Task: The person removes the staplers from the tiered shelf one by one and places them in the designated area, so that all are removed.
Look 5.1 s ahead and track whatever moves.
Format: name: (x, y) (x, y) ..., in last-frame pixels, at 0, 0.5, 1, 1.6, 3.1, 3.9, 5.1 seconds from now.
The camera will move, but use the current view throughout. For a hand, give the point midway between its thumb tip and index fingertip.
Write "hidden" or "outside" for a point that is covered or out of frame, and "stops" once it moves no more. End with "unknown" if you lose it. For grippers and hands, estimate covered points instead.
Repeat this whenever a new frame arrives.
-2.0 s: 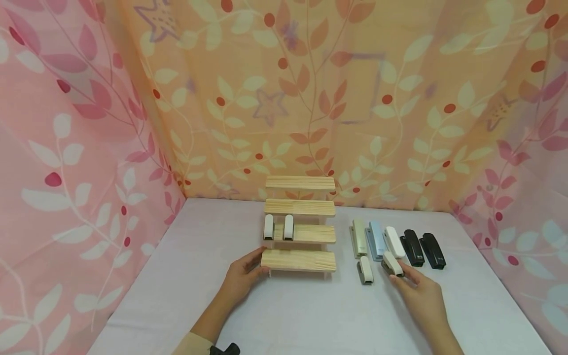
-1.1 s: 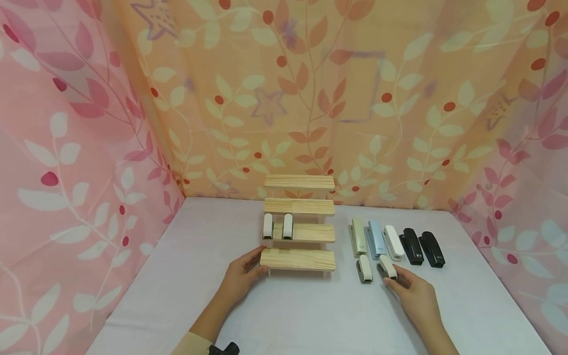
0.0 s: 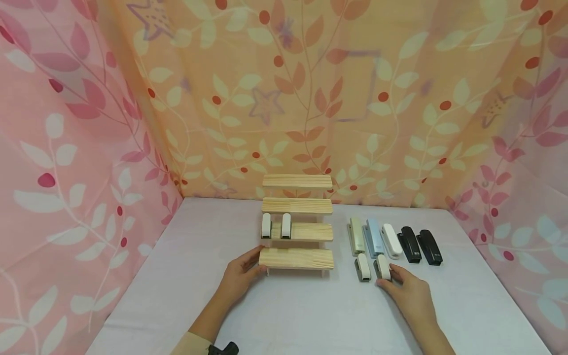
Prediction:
small white stapler: (286, 226) (286, 226) (286, 226) (286, 226) (286, 226) (287, 225) (314, 228)
right hand: (383, 275) (387, 255) (363, 233) (311, 226) (284, 229) (284, 230) (315, 233)

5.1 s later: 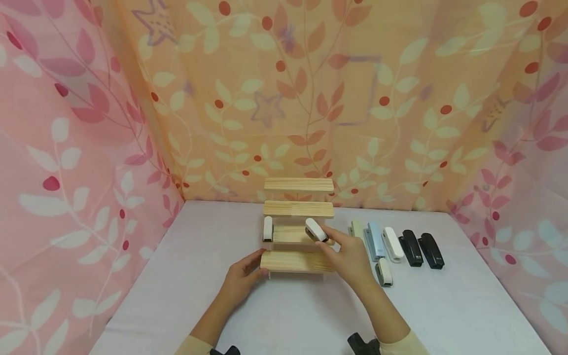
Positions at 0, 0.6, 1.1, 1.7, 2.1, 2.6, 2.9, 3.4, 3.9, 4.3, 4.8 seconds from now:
small white stapler: (316, 231) (353, 232) (382, 239) (405, 249) (412, 256) (410, 266) (408, 269) (406, 270) stops
right hand: (317, 236) (357, 239) (386, 246) (410, 256) (416, 262) (413, 272) (411, 275) (408, 278) (406, 281) (406, 280) (403, 265)

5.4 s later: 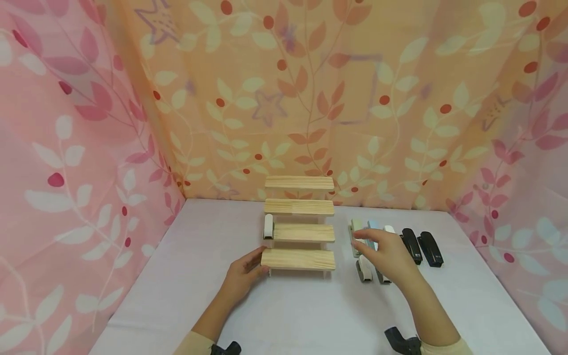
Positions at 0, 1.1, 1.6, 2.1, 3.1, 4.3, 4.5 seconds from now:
small white stapler: (268, 227) (268, 227) (268, 227) (270, 226) (281, 225) (342, 222) (356, 223)
right hand: (352, 241) (276, 234) (267, 233) (267, 232) (284, 231) (350, 229) (364, 231)

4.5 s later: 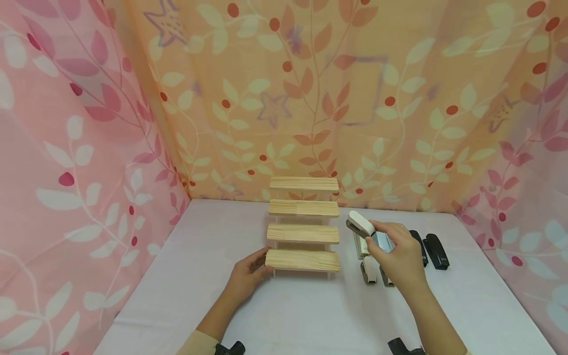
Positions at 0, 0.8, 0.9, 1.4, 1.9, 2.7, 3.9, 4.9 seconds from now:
small white stapler: (360, 224) (413, 241) (420, 244) (438, 255) (439, 265) (436, 274) (431, 277) (431, 277)
right hand: (369, 232) (424, 251) (431, 253) (449, 265) (448, 273) (444, 281) (437, 286) (445, 272)

